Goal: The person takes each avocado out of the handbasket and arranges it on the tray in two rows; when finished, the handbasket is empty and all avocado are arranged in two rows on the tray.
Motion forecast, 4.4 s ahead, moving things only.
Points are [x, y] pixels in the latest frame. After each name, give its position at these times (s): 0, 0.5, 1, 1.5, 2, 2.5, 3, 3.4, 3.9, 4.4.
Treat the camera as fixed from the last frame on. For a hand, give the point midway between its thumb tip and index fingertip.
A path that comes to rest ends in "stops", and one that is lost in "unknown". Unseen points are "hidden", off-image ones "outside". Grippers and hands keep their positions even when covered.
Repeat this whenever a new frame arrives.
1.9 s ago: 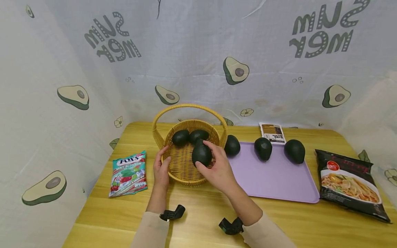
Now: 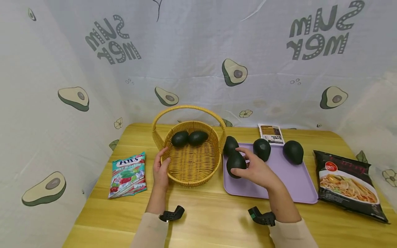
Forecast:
dark green avocado: [236, 164] [233, 175] [233, 180] stops
right hand: [241, 160] [236, 172] [236, 177] [236, 177] [238, 172] [242, 160] [223, 165] [210, 167] [197, 158] [188, 140]

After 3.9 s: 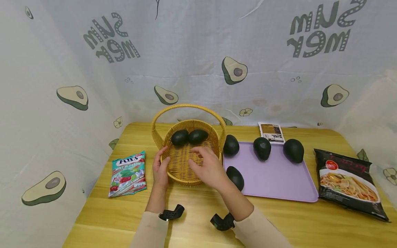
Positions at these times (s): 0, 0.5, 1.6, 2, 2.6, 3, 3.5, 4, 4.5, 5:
dark green avocado: [198, 136] [198, 136] [194, 136] [194, 137] [193, 134] [191, 130] [186, 128] [186, 139] [195, 146] [203, 150]
right hand: [196, 157] [188, 139] [197, 135] [198, 137] [197, 131] [195, 127] [190, 125] [190, 137] [199, 144] [205, 148]

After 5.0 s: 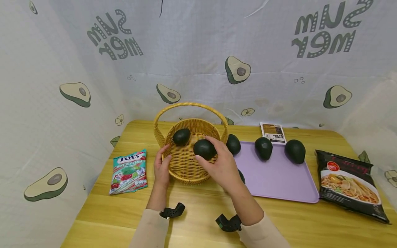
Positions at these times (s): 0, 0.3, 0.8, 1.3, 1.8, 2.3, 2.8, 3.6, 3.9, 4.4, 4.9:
dark green avocado: [205, 149] [213, 153] [231, 156] [249, 164] [264, 171] [271, 180] stops
right hand: [207, 147] [215, 151] [235, 152] [253, 151] [268, 162] [275, 173] [275, 175] [275, 175] [277, 174] [275, 175] [277, 167]

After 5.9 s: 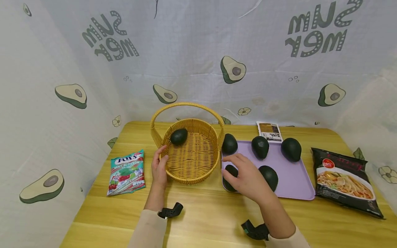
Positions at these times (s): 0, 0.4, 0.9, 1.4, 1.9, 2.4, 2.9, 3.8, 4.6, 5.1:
right hand: [229, 167] [207, 172] [186, 154] [180, 136] [187, 133] [183, 137] [178, 140] [179, 138] [183, 128] [184, 131]

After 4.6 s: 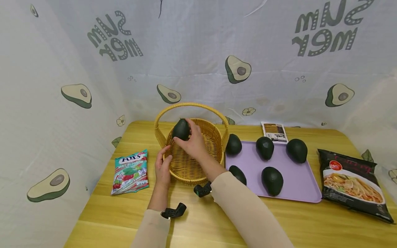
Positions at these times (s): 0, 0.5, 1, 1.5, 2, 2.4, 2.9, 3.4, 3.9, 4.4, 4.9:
dark green avocado: [181, 130] [182, 134] [188, 142] [193, 148] [200, 154] [211, 158] [225, 161] [245, 164] [269, 163] [301, 167] [313, 182]
right hand: [186, 129] [187, 131] [193, 140] [198, 146] [204, 151] [212, 156] [226, 159] [249, 160] [275, 158] [310, 162] [322, 177]

